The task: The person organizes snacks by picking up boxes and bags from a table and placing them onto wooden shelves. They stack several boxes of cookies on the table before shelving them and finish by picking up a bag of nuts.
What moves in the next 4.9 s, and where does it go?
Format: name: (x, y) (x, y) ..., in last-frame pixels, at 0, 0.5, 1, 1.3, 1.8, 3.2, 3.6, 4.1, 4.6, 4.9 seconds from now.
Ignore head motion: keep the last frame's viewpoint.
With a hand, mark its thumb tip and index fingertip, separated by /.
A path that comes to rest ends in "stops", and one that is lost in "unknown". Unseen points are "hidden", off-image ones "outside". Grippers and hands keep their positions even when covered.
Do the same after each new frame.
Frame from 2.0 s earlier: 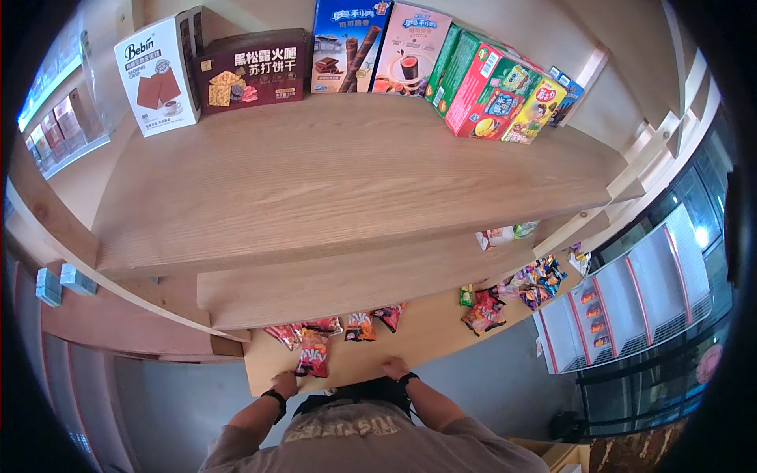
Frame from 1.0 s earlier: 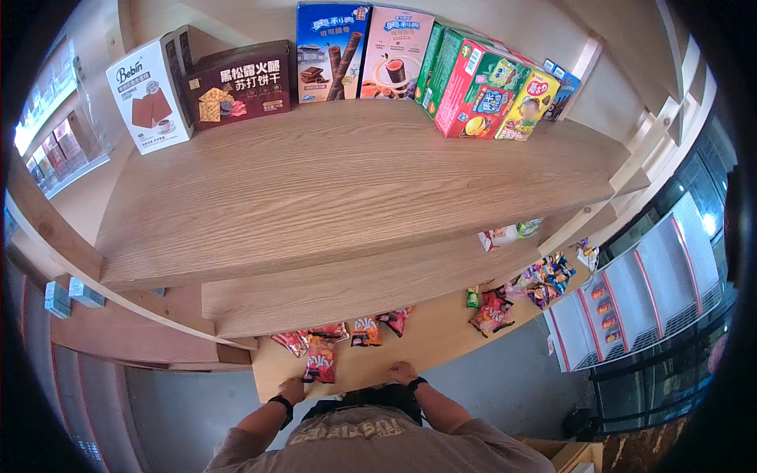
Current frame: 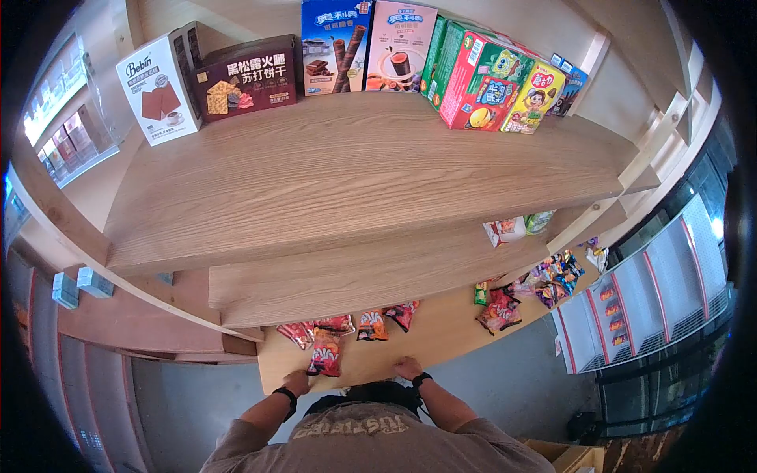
red and orange snack bag: (325, 352) (325, 352) (325, 352) (340, 355) (380, 355) (437, 314) stops
red Daily Nuts pouch: (335, 324) (335, 324) (335, 324) (335, 324) (335, 324) (333, 325) (374, 356) (460, 231) (435, 199) (425, 199)
left hand: (309, 386)/(303, 380) (315, 382)/(306, 373) (303, 359)/(301, 362) (340, 364)/(334, 363) (352, 366)/(352, 365) (328, 327)/(321, 314) (361, 349)/(357, 344) (375, 281)/(370, 271) stops
right hand: (391, 368)/(394, 364) (393, 368)/(396, 364) (394, 367)/(398, 366) (387, 366)/(391, 366) (378, 359)/(374, 354) (415, 354)/(414, 353) (398, 352)/(392, 336) (473, 239)/(465, 231) (447, 198)/(457, 181) (440, 190)/(447, 175)

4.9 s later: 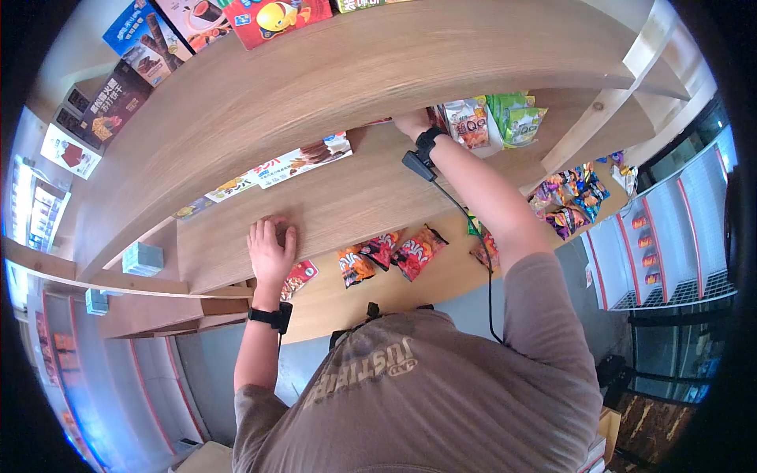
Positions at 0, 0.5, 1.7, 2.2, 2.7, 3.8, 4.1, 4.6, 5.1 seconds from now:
red Daily Nuts pouch: (302, 274) (302, 274) (302, 274) (302, 274) (302, 274) (321, 285) (320, 293) (340, 268) (336, 242)
left hand: (290, 229)/(282, 222) (290, 229)/(281, 223) (287, 230)/(280, 225) (333, 299)/(331, 295) (305, 296)/(288, 288) (325, 289)/(303, 266) (320, 288)/(306, 278) (317, 264)/(322, 247) (337, 240)/(362, 237)
right hand: (390, 108)/(397, 89) (391, 102)/(397, 92) (397, 162)/(402, 166) (402, 182)/(409, 190) (401, 182)/(405, 185) (402, 182)/(406, 186) (402, 182)/(408, 185) (384, 205)/(388, 198) (365, 238)/(360, 216)

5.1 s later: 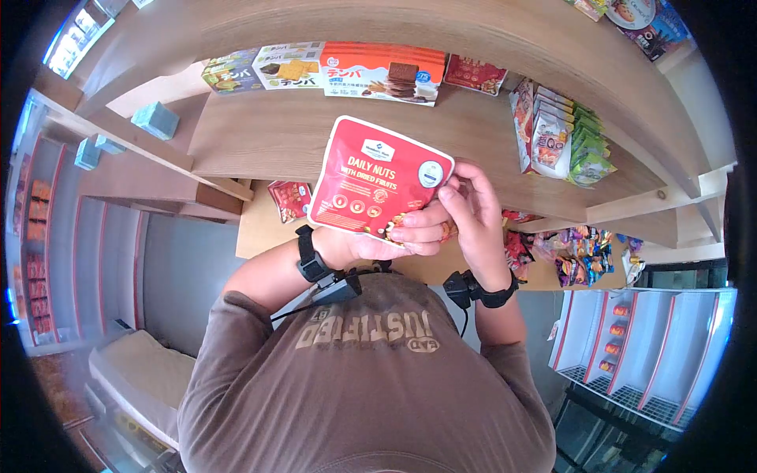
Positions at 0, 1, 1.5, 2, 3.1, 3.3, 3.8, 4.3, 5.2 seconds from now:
red Daily Nuts pouch: (381, 182) (406, 194) (411, 193) (409, 186) (488, 99) (482, 93) (474, 85) (466, 85) (463, 85)
left hand: (423, 179)/(458, 189) (443, 214)/(474, 219) (450, 221)/(480, 220) (441, 180)/(480, 202) (391, 138)/(376, 113) (380, 146)/(369, 124) stops
right hand: (443, 192)/(448, 167) (472, 189)/(471, 193) (473, 193)/(474, 197) (476, 180)/(472, 184) (500, 108)/(502, 94) (493, 93)/(503, 83) (492, 83)/(503, 79) (474, 81)/(487, 68) (471, 90)/(486, 69)

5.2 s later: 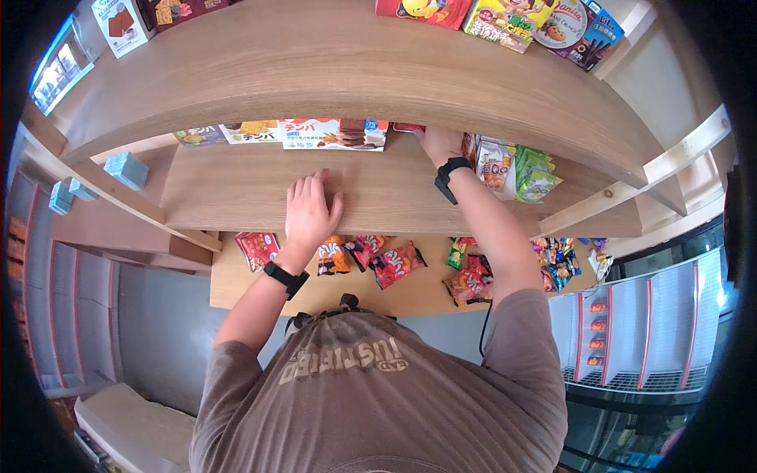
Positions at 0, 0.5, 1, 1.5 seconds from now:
left hand: (337, 194)/(326, 172) (336, 206)/(333, 193) (289, 284)/(290, 274) (254, 258)/(246, 240)
right hand: (416, 131)/(429, 110) (397, 206)/(395, 197) (360, 286)/(366, 291) (342, 301)/(350, 310)

